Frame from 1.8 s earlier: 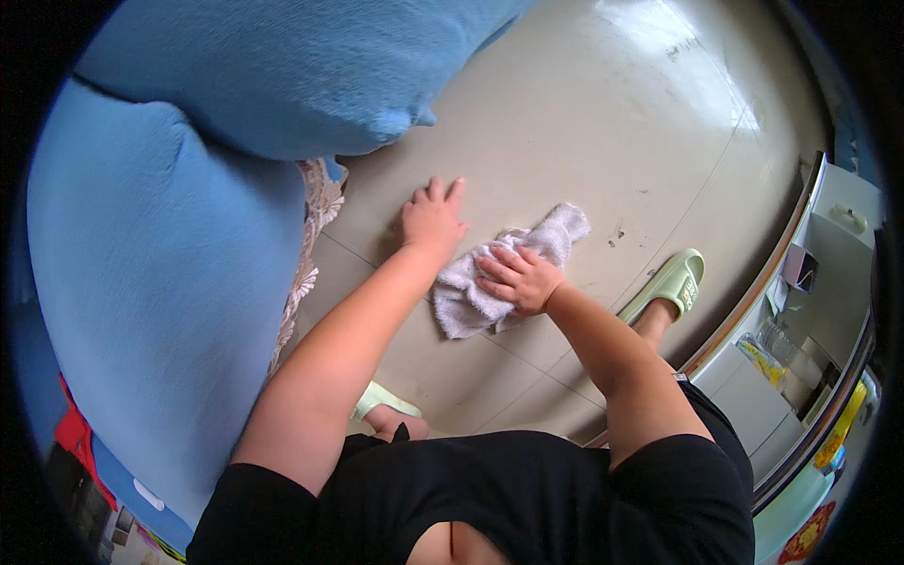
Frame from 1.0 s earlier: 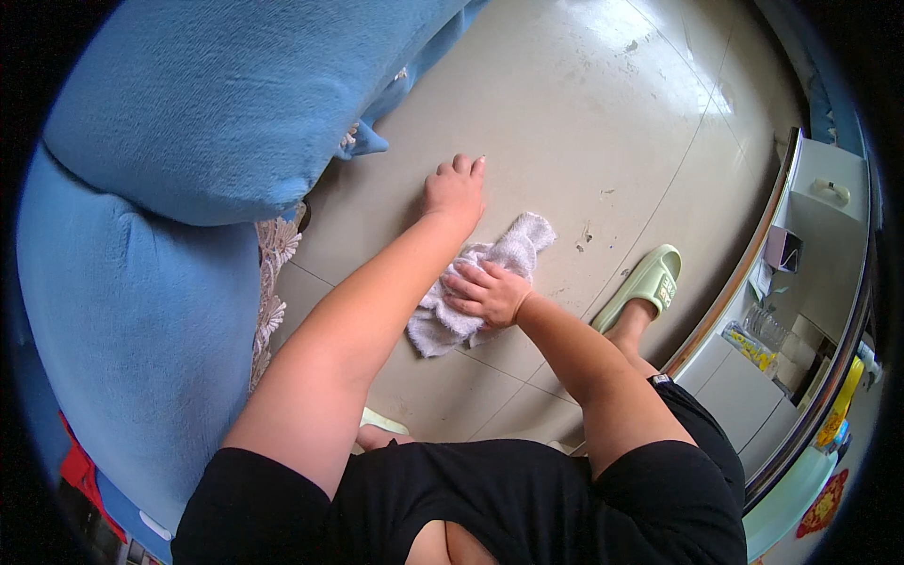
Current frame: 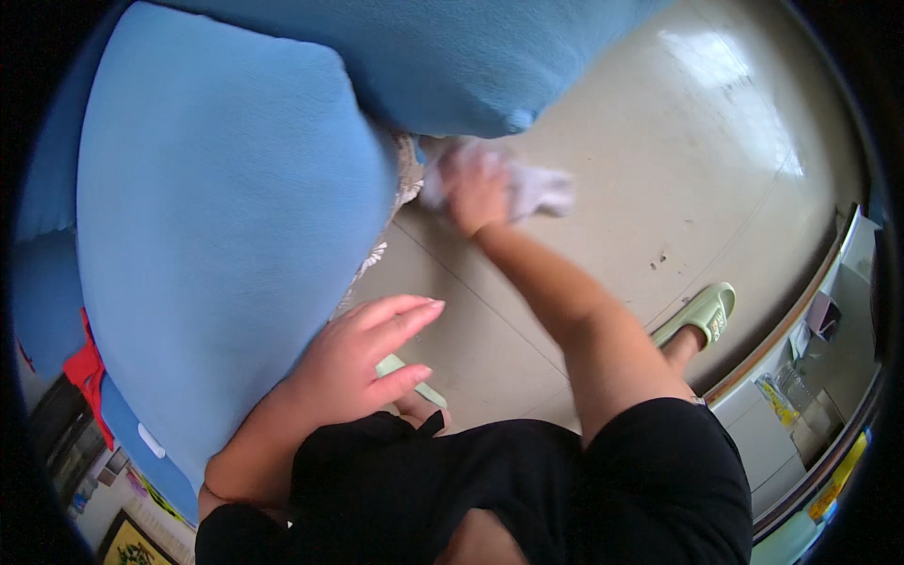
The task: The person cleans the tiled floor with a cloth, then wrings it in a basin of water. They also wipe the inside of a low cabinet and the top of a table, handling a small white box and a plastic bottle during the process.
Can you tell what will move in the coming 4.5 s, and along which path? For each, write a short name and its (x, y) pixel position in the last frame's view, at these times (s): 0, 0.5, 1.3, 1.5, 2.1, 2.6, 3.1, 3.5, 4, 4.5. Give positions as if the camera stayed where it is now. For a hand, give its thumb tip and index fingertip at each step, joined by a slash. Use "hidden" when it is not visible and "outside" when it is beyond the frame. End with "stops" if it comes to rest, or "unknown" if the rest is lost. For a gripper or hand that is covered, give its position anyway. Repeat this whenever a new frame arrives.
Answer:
white cleaning cloth: (497, 181) (578, 129) (495, 381) (503, 360) (569, 177) (706, 233) (520, 366) (556, 245) (530, 276) (557, 327)
left hand: (418, 372)/(433, 310) (407, 356)/(425, 303) (421, 357)/(441, 310) (413, 366)/(431, 323) (420, 356)/(437, 315) (427, 363)/(444, 316) (421, 351)/(441, 304) (443, 381)/(470, 321) (457, 386)/(497, 329) (502, 371)/(542, 311)
right hand: (456, 186)/(458, 159) (582, 124)/(573, 102) (488, 392)/(474, 378) (497, 347)/(499, 340) (550, 191)/(535, 163) (703, 200)/(735, 202) (490, 392)/(476, 382) (565, 207)/(562, 176) (519, 307)/(516, 284) (552, 344)/(575, 319)

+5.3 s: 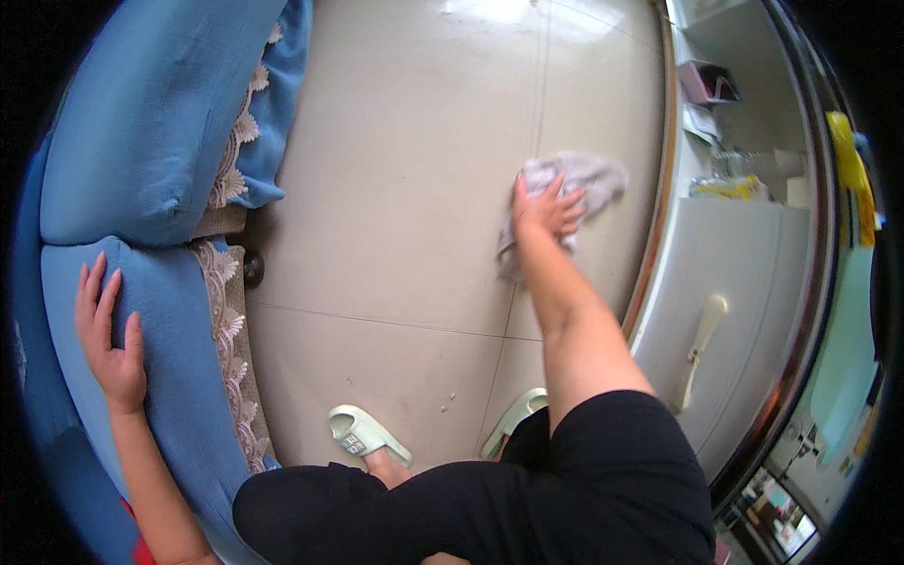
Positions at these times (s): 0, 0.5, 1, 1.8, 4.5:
white cleaning cloth: (562, 201) (481, 215) (525, 143) (356, 335) (579, 278)
left hand: (128, 313)/(115, 268) (120, 320)/(113, 275) (128, 320)/(119, 273) (130, 311)/(119, 263) (112, 302)/(109, 265)
right hand: (523, 183)/(565, 179) (499, 267)/(477, 244) (521, 160)/(520, 128) (335, 305)/(337, 303) (567, 300)/(582, 270)

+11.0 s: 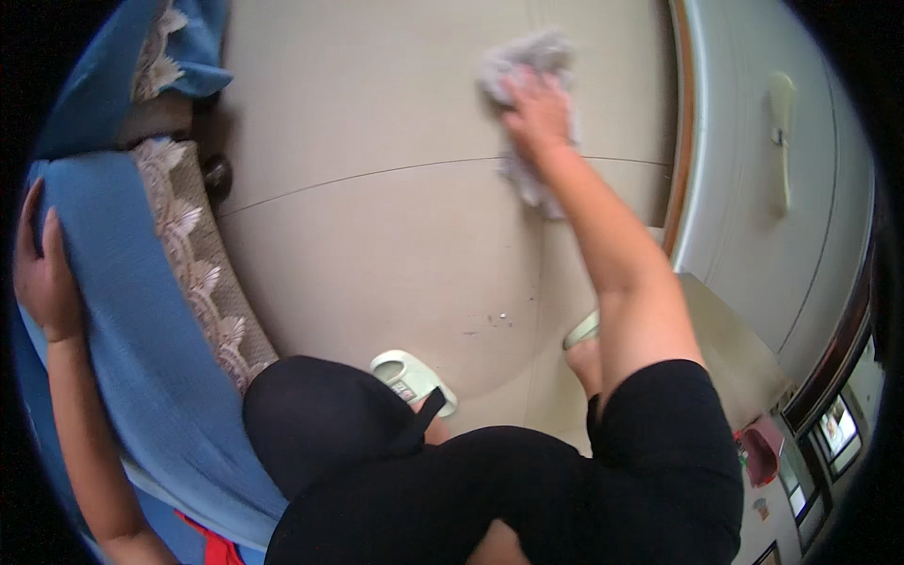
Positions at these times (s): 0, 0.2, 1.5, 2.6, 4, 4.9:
white cleaning cloth: (530, 106) (425, 176) (682, 158) hidden hidden hidden
right hand: (515, 111)/(505, 78) (425, 190)/(415, 177) (663, 189)/(671, 184) unknown

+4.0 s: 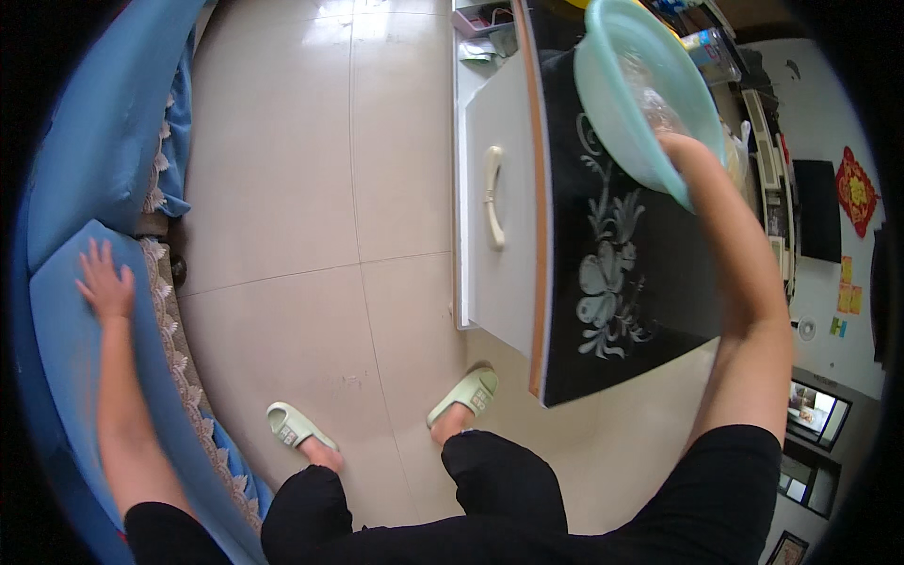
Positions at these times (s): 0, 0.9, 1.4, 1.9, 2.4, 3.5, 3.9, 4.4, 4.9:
white cleaning cloth: (653, 107) (591, 142) (583, 123) (608, 114) (650, 108) (606, 128) (639, 111) stops
left hand: (115, 271)/(104, 241) (705, 251)/(693, 223) (613, 115)/(560, 100) (646, 61)/(628, 57) (734, 41)/(716, 31) (602, 107)/(602, 102) (612, 99)/(610, 81) (740, 143)/(726, 136) (718, 139)/(709, 140)
right hand: (620, 152)/(643, 116) (600, 156)/(605, 116) (605, 126)/(625, 125) (659, 158)/(664, 164) (692, 156)/(679, 148) (623, 111)/(620, 107) (720, 126)/(711, 121) (751, 150)/(729, 132) (732, 180)/(718, 169)

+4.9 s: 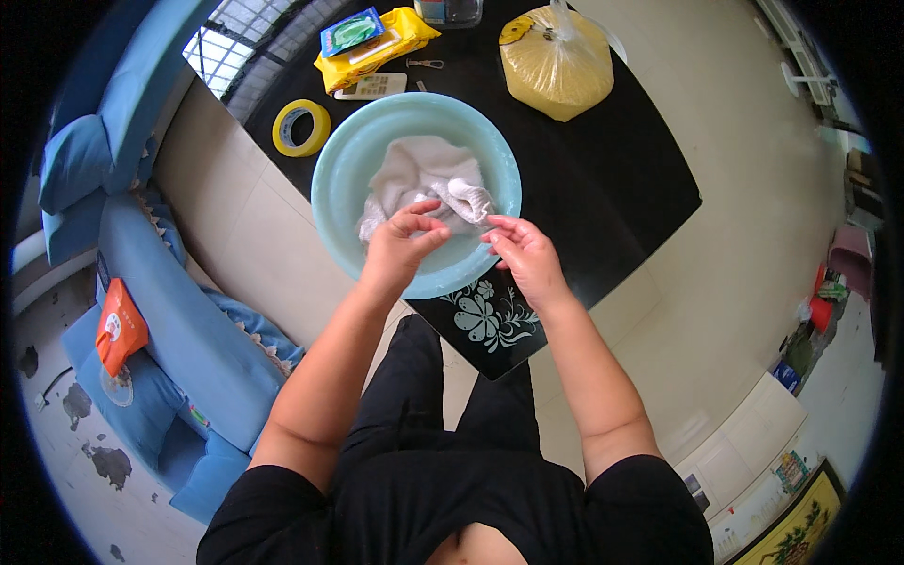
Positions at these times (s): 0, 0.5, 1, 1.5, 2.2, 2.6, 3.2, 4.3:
white cleaning cloth: (424, 185) (424, 185) (430, 193) (428, 189) (405, 200) (423, 205) (426, 209) (426, 256)
left hand: (447, 235)/(445, 236) (467, 266)/(471, 251) (427, 233)/(409, 194) (418, 230)/(420, 188) (385, 170)/(401, 166) (408, 196)/(396, 173) (423, 231)/(409, 165) (371, 308)/(395, 269)
right hand: (492, 236)/(484, 223) (556, 284)/(561, 275) (585, 275)/(587, 275) (433, 223)/(426, 178) (391, 206)/(400, 169) (429, 210)/(438, 195) (436, 223)/(428, 169) (455, 198)/(432, 214)

